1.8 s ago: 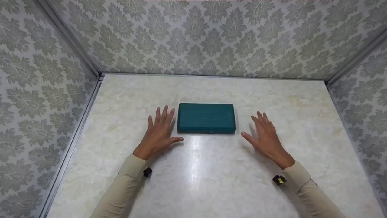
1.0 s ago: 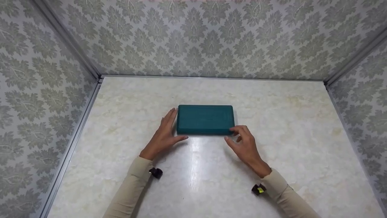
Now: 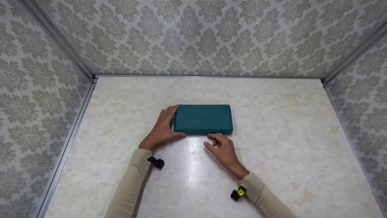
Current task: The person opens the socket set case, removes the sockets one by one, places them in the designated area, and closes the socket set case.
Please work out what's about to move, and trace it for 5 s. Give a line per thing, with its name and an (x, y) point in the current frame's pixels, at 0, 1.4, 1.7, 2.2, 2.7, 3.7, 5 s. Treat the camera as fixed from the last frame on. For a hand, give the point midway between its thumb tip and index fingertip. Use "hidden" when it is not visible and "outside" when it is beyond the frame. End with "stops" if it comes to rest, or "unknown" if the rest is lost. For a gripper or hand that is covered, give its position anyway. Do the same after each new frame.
right hand: (202, 139) (197, 131) (198, 130) (198, 129) (199, 130) (198, 137) (233, 116)

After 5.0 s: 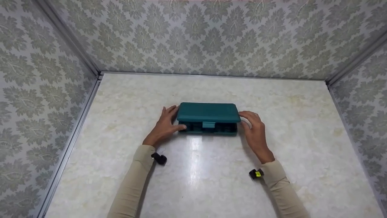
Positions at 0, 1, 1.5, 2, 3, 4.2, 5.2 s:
left hand: (180, 114) (184, 121) stops
right hand: (236, 116) (239, 108) (238, 99) (235, 97) (232, 99) (233, 103) (228, 97)

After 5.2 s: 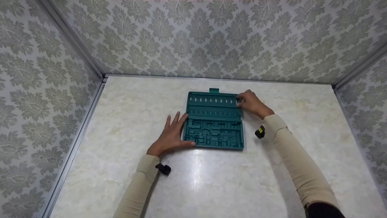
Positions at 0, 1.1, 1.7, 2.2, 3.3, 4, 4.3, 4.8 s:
small silver bit socket: (237, 102) (237, 102) (237, 102) (240, 101) (264, 118) (265, 122) stops
right hand: (232, 101) (234, 100) (234, 100) (237, 99) (259, 117) (260, 121) stops

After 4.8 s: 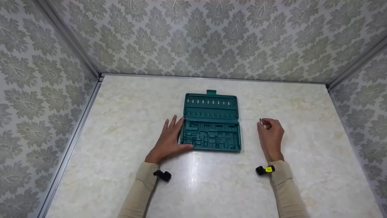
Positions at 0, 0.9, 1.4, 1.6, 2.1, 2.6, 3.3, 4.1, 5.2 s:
right hand: (256, 120) (230, 105) (226, 103) stops

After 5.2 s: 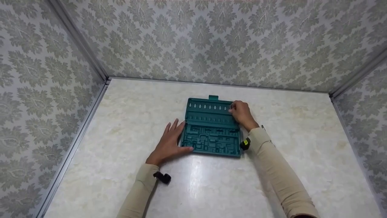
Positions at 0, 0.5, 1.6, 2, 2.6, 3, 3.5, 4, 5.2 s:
small silver bit socket: (230, 108) (230, 108) (231, 108) (231, 107) (246, 105) (264, 114) (268, 123) (270, 126) (266, 127)
right hand: (226, 108) (226, 107) (227, 107) (227, 106) (241, 104) (259, 113) (264, 123) (265, 126) (263, 126)

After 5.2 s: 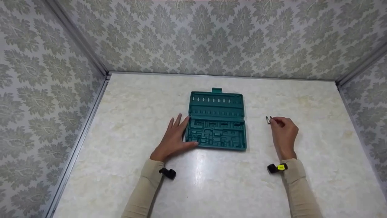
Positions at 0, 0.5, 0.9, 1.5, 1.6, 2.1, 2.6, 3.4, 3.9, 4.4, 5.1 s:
small silver bit socket: (229, 101) (229, 101) (229, 101) (229, 101) (229, 101) (229, 101) (230, 101) (233, 96) (247, 96) (272, 105) (280, 119)
right hand: (268, 117) (269, 115) (246, 110) (228, 105) (227, 104) (226, 100) (225, 99) (229, 96) (243, 96) (266, 106) (276, 118)

